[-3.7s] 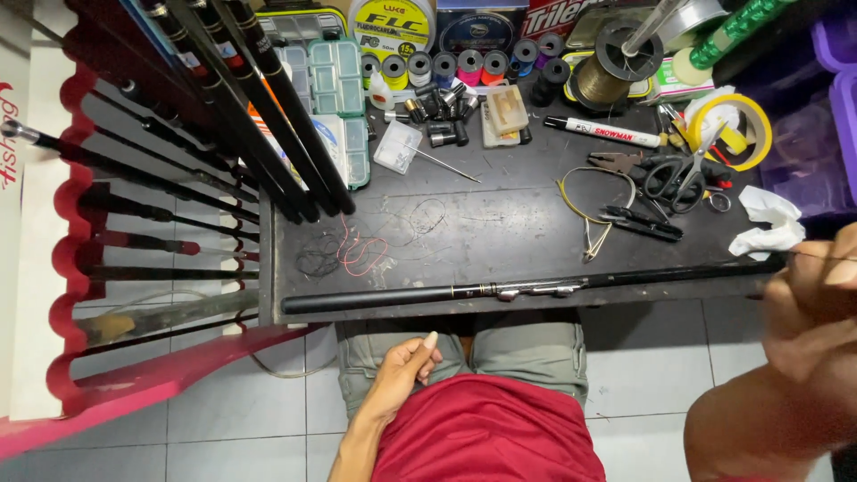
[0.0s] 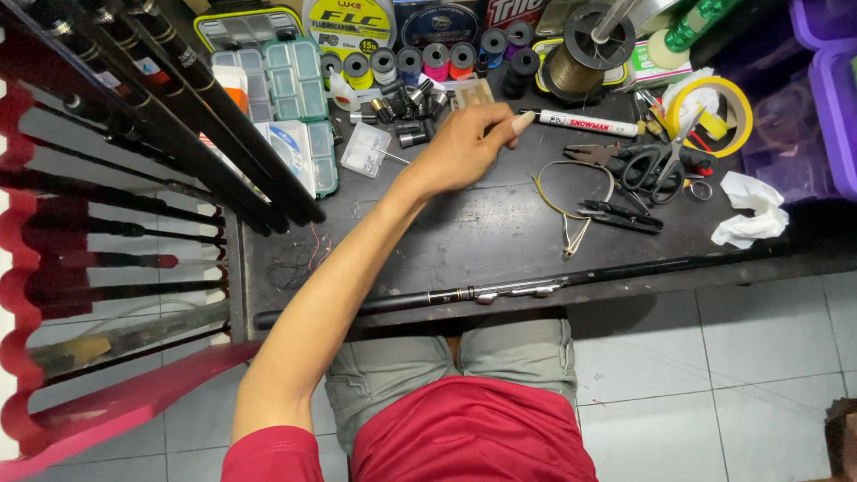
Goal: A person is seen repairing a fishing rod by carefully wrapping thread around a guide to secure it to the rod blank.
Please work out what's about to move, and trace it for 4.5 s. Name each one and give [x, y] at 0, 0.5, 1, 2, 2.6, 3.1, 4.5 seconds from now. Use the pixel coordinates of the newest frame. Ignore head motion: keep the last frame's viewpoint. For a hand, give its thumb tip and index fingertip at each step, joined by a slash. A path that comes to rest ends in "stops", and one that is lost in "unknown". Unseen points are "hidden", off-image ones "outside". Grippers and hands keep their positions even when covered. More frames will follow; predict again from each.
thin black wrapping thread: hidden [491, 173] [488, 171] hidden [463, 184] [460, 184] [466, 180]
left hand: [523, 120]/[513, 146] [512, 132]/[503, 154] [524, 112]/[511, 137] [513, 213]/[550, 197] [410, 325]/[424, 331] [330, 305]/[349, 310] [490, 312]/[488, 325]

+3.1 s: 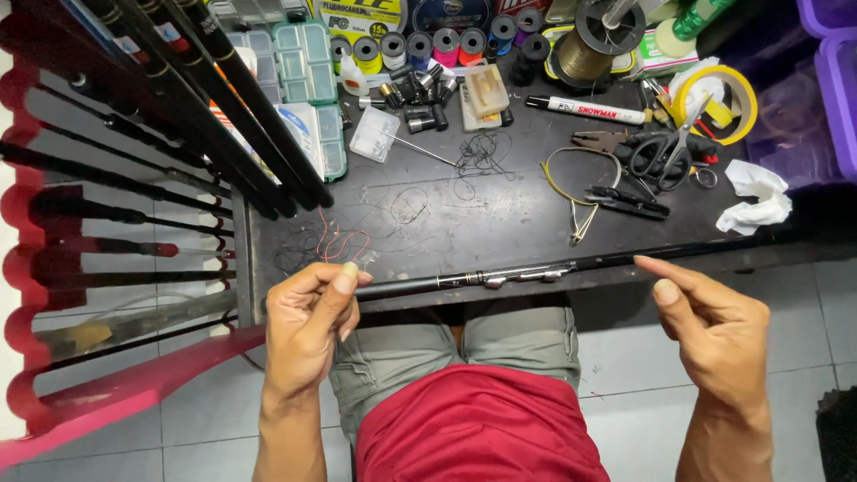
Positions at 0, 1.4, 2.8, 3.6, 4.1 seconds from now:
black fishing rod with metal reel seat: [540, 270] [540, 270] [540, 270] [547, 277] [597, 301]
left hand: [349, 276]/[367, 282] [509, 285]/[505, 298] [544, 242]/[535, 255] [546, 280]/[533, 271] [585, 316]/[565, 301]
right hand: [668, 284]/[659, 289] [589, 316]/[583, 321] [604, 308]/[590, 308] [646, 315]/[629, 308] [719, 380]/[703, 363]

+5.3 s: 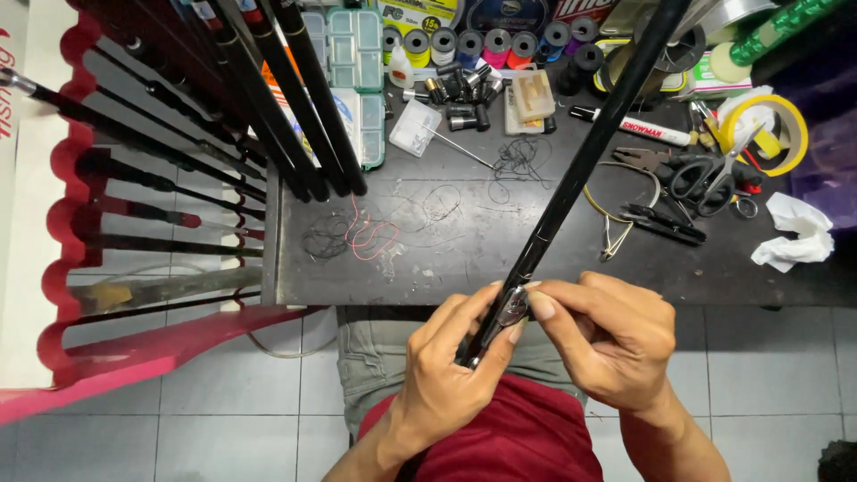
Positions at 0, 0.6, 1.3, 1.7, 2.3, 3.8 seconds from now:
black fishing rod with metal reel seat: [529, 261] [529, 261] [533, 270] [535, 276] [527, 277] [522, 279]
left hand: [515, 330]/[497, 284] [516, 316]/[497, 281] [517, 317]/[510, 281] [519, 328]/[513, 288] [517, 342]/[505, 286] [504, 295]/[514, 306]
right hand: [540, 295]/[534, 289] [549, 290]/[545, 292] [542, 300]/[550, 304] [546, 314]/[558, 315] [556, 358]/[571, 312] [558, 323]/[555, 283]

